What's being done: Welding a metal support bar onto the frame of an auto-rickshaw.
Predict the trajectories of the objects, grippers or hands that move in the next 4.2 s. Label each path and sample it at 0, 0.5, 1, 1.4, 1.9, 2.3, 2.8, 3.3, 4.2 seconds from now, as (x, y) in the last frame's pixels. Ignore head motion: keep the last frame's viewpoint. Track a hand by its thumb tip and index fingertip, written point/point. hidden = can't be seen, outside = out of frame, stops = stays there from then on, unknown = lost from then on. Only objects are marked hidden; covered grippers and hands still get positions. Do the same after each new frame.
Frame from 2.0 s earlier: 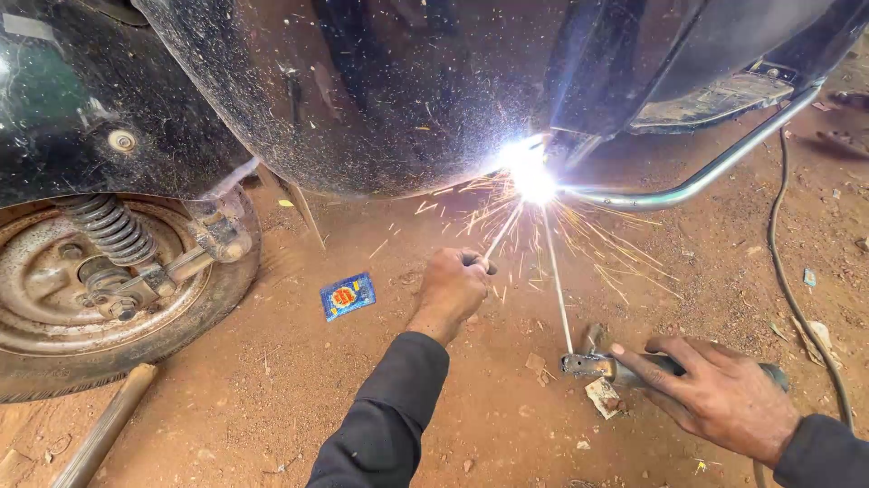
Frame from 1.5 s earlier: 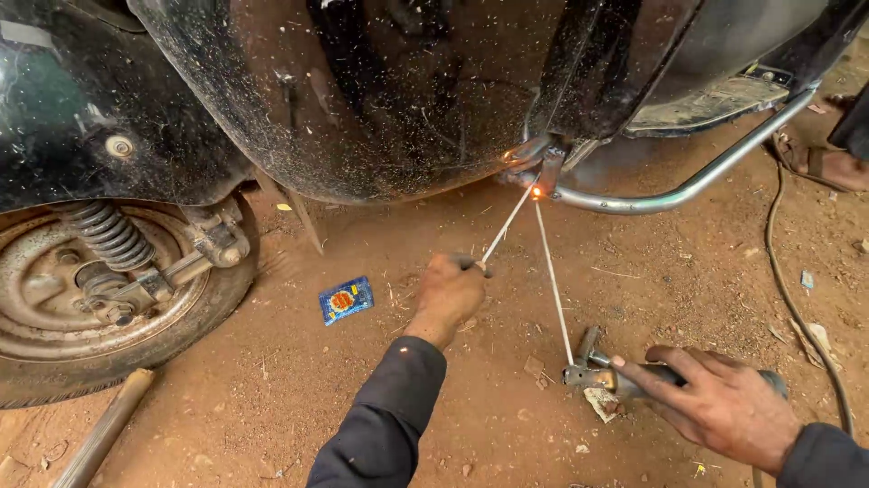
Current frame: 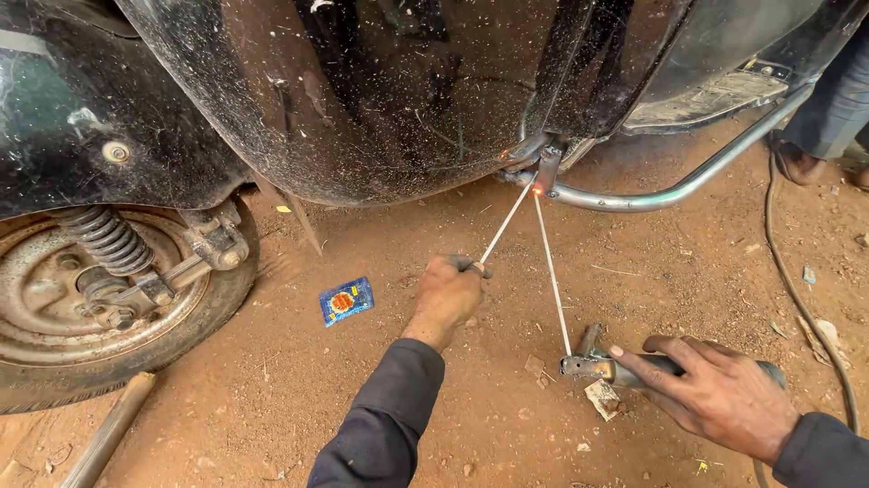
right hand: (654, 401)/(605, 346) (656, 401)/(624, 357) (658, 406)/(613, 350) (654, 402)/(612, 347) (660, 411)/(614, 355) (653, 402)/(609, 347) (657, 401)/(618, 348) (653, 395)/(607, 340) (660, 404)/(613, 350)

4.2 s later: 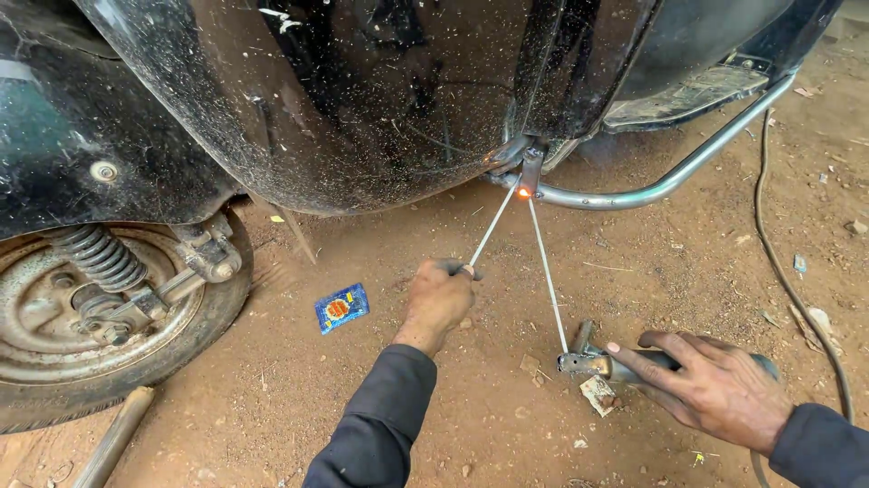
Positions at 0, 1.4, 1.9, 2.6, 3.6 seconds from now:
right hand: (651, 397)/(603, 344) (647, 391)/(604, 339) (647, 398)/(603, 343) (643, 390)/(609, 341) (658, 404)/(621, 347)

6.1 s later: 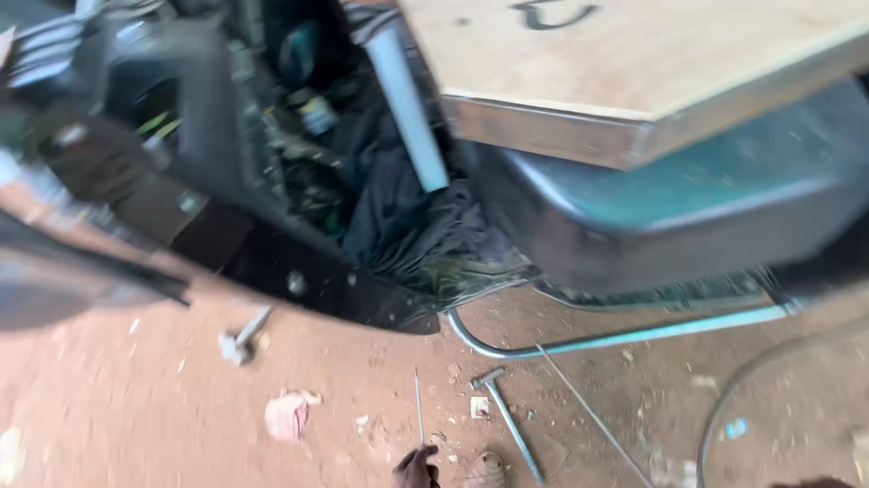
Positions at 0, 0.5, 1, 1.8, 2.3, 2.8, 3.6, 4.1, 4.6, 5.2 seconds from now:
welding electrode holder with clamped electrode: hidden hidden (556, 473) (488, 435) (475, 444) (481, 437) (463, 445) (490, 448) (487, 441) (488, 454)
loose welding filler rod: (420, 407) (389, 352) (391, 319) (412, 341) (420, 356) (421, 368) stops
left hand: (416, 441)/(428, 445) (396, 400)/(404, 390) (374, 347)/(377, 348) (394, 365)/(397, 366) (416, 385)/(411, 378) (423, 403)/(411, 393) stops

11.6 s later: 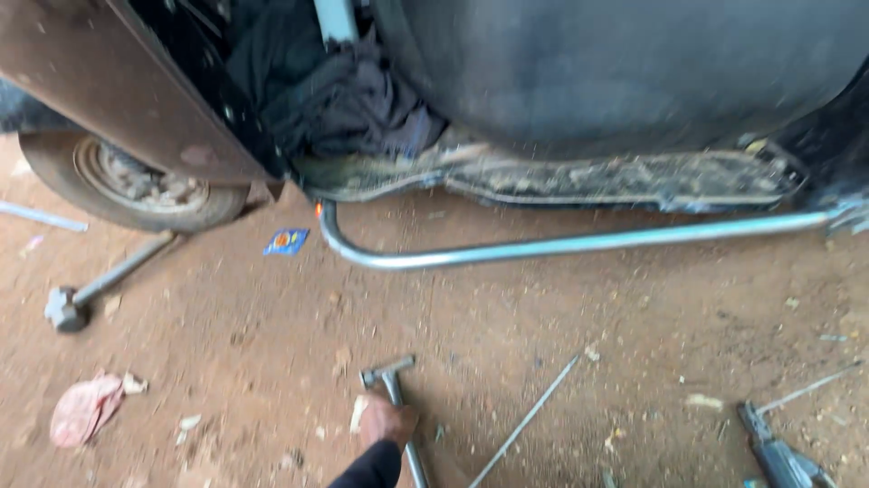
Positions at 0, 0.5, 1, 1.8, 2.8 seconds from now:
small metal-handled hammer: (398, 404) (404, 387) (544, 348) (832, 192) hidden
left hand: (412, 407)/(363, 382) (418, 409)/(406, 412) (551, 385)/(541, 382) (392, 351)/(383, 365) (401, 379)/(391, 386)

